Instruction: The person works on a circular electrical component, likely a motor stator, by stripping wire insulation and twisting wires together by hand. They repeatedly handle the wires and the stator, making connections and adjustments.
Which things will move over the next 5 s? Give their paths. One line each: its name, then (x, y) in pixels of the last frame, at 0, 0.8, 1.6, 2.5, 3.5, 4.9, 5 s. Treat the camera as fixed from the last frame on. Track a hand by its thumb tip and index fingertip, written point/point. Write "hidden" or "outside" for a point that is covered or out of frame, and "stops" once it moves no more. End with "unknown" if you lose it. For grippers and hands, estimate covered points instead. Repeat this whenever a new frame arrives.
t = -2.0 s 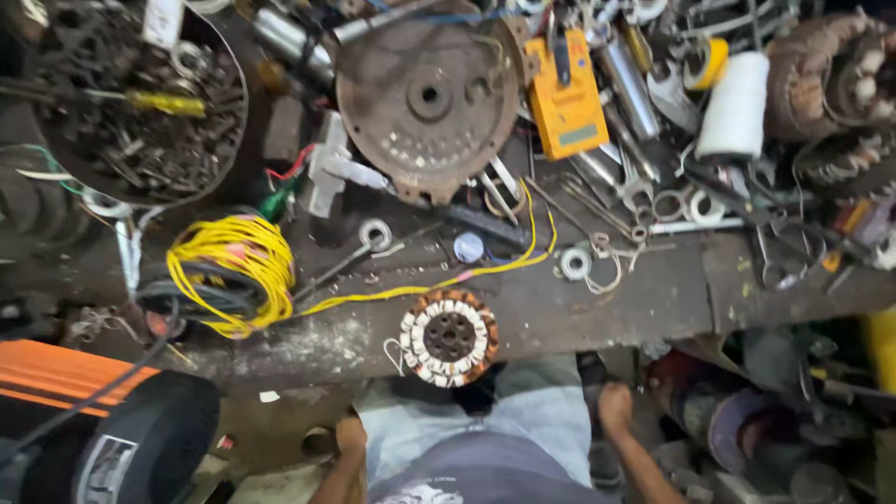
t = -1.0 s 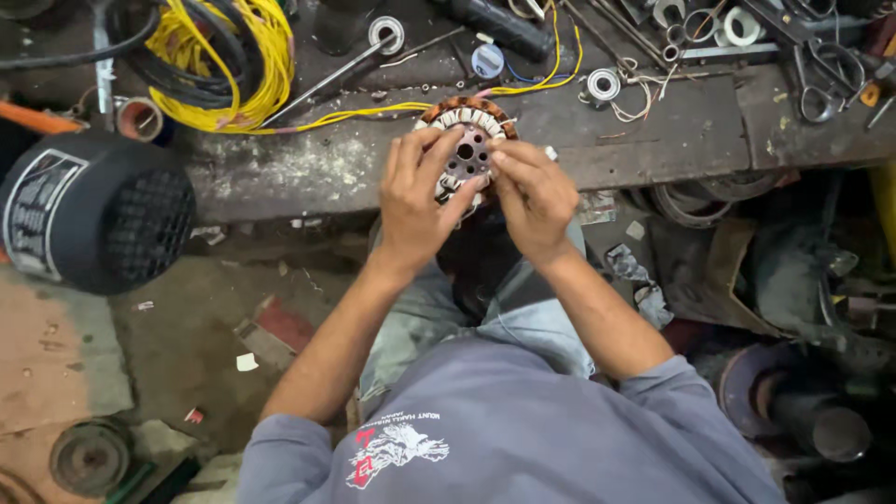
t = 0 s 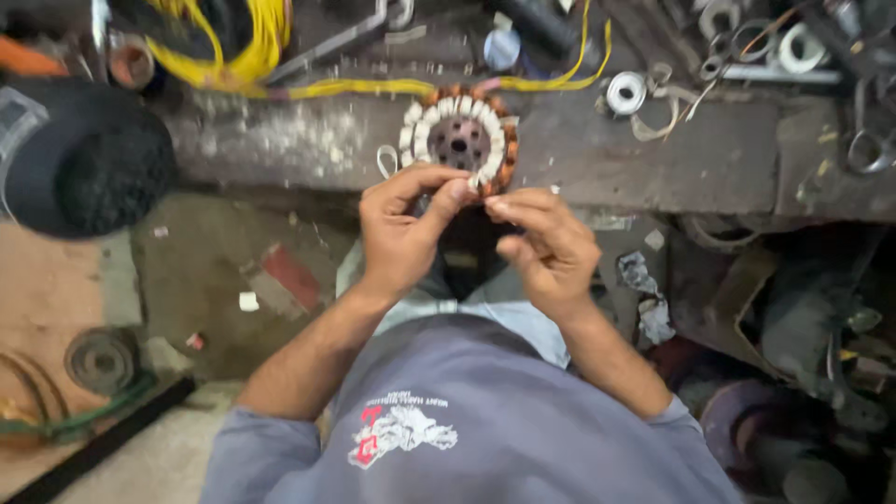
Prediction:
white binding string: (388, 164) (503, 225) (416, 273) (472, 248) (532, 254) (496, 248) (495, 247)
thin twisted copper wire: hidden (540, 303) hidden hidden (616, 258) (532, 279) (527, 278)
left hand: (460, 183)/(465, 176) (526, 286)/(534, 272) (243, 285)/(253, 282) (347, 262)/(334, 254) (463, 276)/(449, 267) (496, 284)/(492, 243) (496, 284)/(489, 243)
right hand: (503, 232)/(511, 201) (545, 315)/(545, 311) (657, 219)/(665, 213) (620, 237)/(625, 234) (659, 252)/(660, 252) (520, 295)/(520, 291) (519, 292)/(518, 287)

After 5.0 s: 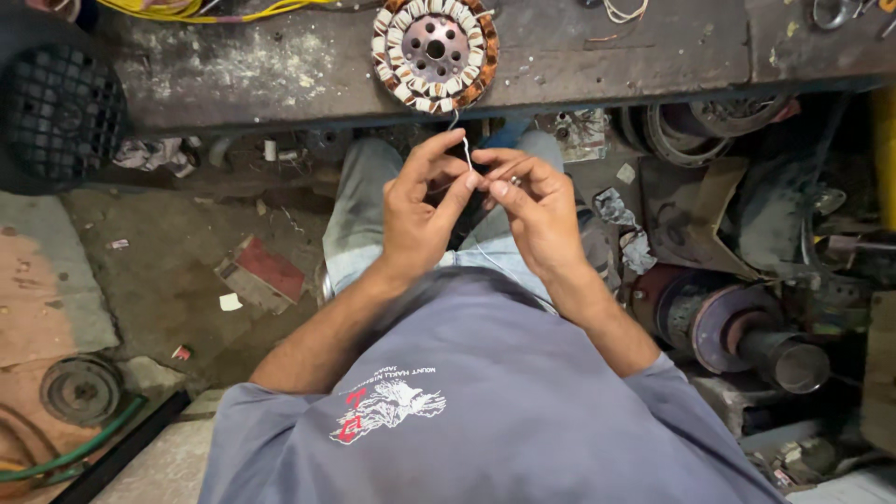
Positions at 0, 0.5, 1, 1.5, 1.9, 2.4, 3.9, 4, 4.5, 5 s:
white binding string: (469, 160) (464, 166) (470, 185) (452, 120) (492, 166) (485, 157) (476, 169) (475, 167) (477, 164) (483, 156)
thin twisted copper wire: (504, 171) (483, 170) (473, 154) hidden hidden hidden hidden hidden hidden hidden
left hand: (474, 178)/(460, 133) (467, 187)/(468, 129) (474, 196)/(468, 141) (474, 171)/(476, 172) (478, 167)/(478, 169) (483, 172)/(482, 170) (472, 172)/(467, 168) (472, 168)/(468, 166) (463, 161)/(459, 164) (472, 162)/(472, 156)
right hand: (498, 187)/(497, 182) (477, 190)/(480, 183) (481, 186)/(493, 169) (477, 189)/(479, 165) (509, 161)/(520, 152) (494, 161)/(500, 149) (484, 162)/(482, 160) (483, 161)/(482, 159) (494, 145)/(495, 131) (501, 150)/(508, 127)

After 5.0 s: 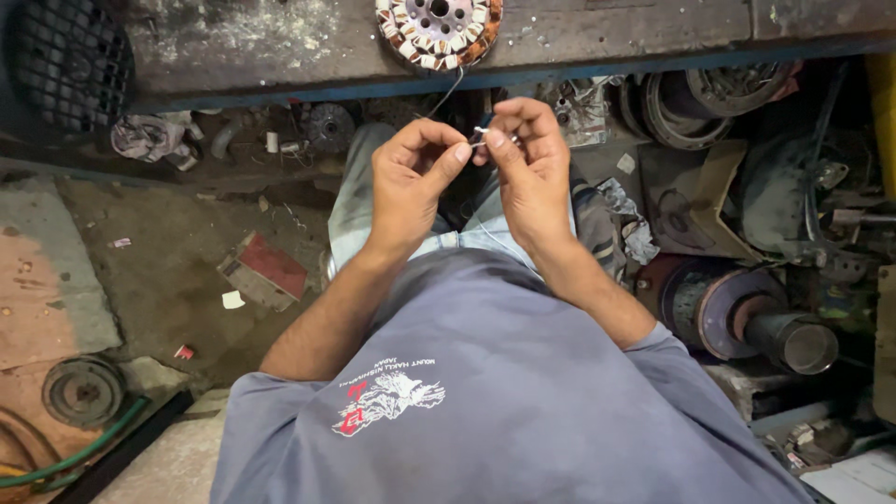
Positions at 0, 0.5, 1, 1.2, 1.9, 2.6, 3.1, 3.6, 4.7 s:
white binding string: (477, 143) (484, 142) (479, 185) (480, 172) (485, 146) (483, 145) (478, 146) (475, 143) (483, 138)
left hand: (467, 149)/(467, 144) (477, 145)/(482, 138) (471, 178)/(467, 173) (468, 177)/(462, 167) (473, 172)/(469, 166) (471, 167)/(465, 162) (470, 169)/(463, 166) (467, 167)/(460, 164) (473, 160)/(471, 161)
right hand: (496, 137)/(502, 114) (487, 145)/(492, 122) (504, 183)/(511, 167) (492, 174)/(500, 167) (488, 165)/(488, 165) (481, 162)/(484, 159) (476, 163)/(479, 160) (477, 162)/(477, 162) (486, 155)/(488, 150)

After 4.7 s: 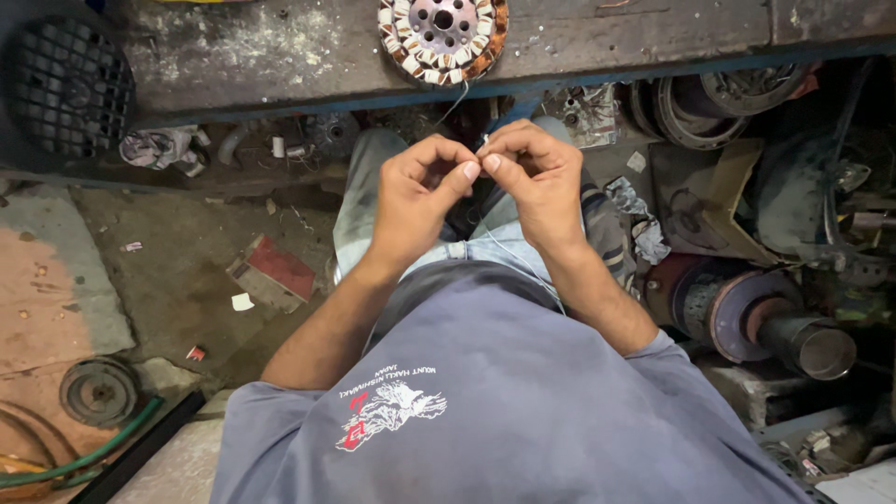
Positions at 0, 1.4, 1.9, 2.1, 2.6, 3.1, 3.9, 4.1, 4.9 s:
white binding string: (484, 144) (475, 163) (479, 164) (479, 167) (475, 167) (475, 161) (472, 161) (476, 160) (489, 121)
left hand: (474, 166)/(473, 167) (468, 169)/(454, 178) (475, 174)/(464, 177) (469, 168)/(463, 170) (465, 172)/(456, 170) (471, 180)/(460, 168) (468, 164)/(462, 163) (468, 164)/(460, 165) (482, 132)/(473, 132)
right hand: (488, 160)/(490, 156) (483, 150)/(484, 146) (487, 152)/(489, 150) (489, 152)/(491, 148) (486, 150)/(488, 149) (484, 150)/(487, 150) (482, 155)/(486, 152) (486, 150)/(488, 148) (492, 122)/(499, 119)

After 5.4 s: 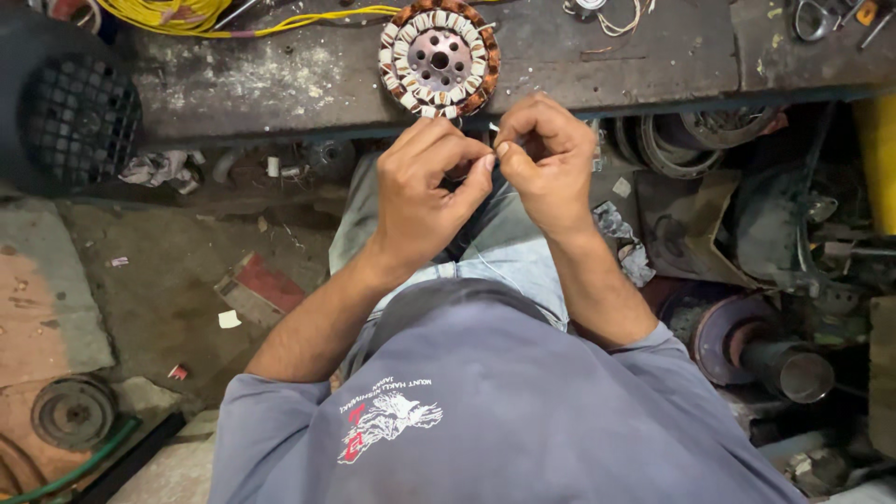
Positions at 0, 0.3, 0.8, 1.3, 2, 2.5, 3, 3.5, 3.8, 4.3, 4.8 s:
white binding string: (494, 148) (493, 137) (499, 148) (493, 147) (490, 161) (485, 181) (485, 183) (480, 171) (481, 170) (480, 169) (485, 160)
thin twisted copper wire: hidden hidden (503, 159) (490, 195) (479, 214) (472, 229) (470, 225) hidden hidden hidden (462, 229)
left hand: (488, 159)/(482, 157) (487, 149)/(482, 147) (490, 159)/(484, 157) (489, 168)/(487, 172) (482, 168)/(477, 166) (479, 180)/(473, 177) (474, 172)/(469, 173) (476, 172)/(461, 172) (476, 171)/(463, 170) (475, 169)/(463, 170) (472, 168)/(477, 178)
right hand: (497, 144)/(508, 144) (499, 137)/(501, 132) (514, 135)/(513, 139) (503, 146)/(503, 146) (494, 157)/(497, 154) (490, 172)/(493, 167) (489, 163)/(492, 161) (483, 159)/(486, 154) (486, 156)/(487, 153) (489, 155)/(490, 152) (496, 162)/(498, 158)

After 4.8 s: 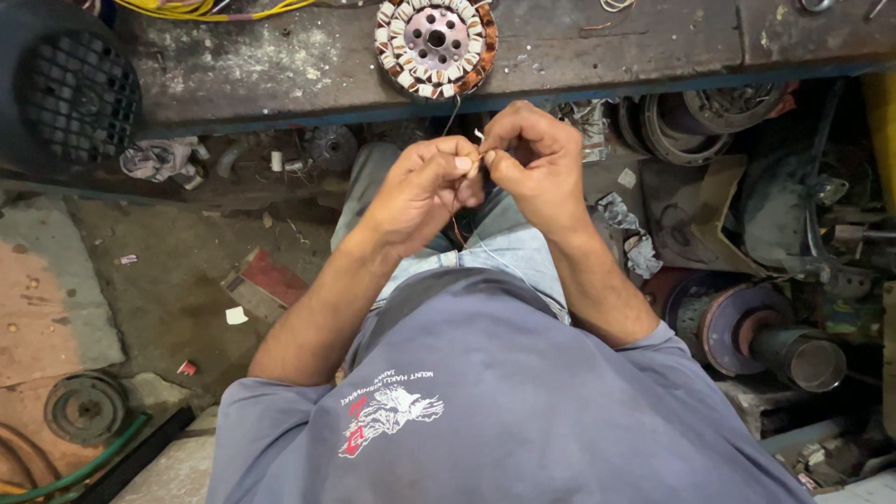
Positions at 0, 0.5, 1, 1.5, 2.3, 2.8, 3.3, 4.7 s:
white binding string: (479, 154) (482, 132) (509, 154) (544, 182) (472, 223) (481, 186) (491, 142) (482, 134)
thin twisted copper wire: (458, 224) (441, 190) (427, 162) hidden hidden hidden hidden (441, 151)
left hand: (466, 162)/(471, 172) (478, 152)/(473, 154) (372, 150)/(375, 146) (352, 161)/(349, 157) (470, 213)/(471, 209) unknown
right hand: (490, 156)/(492, 151) (486, 137)/(490, 136) (589, 128)/(590, 125) (593, 179)/(601, 173) (479, 224)/(483, 212) unknown

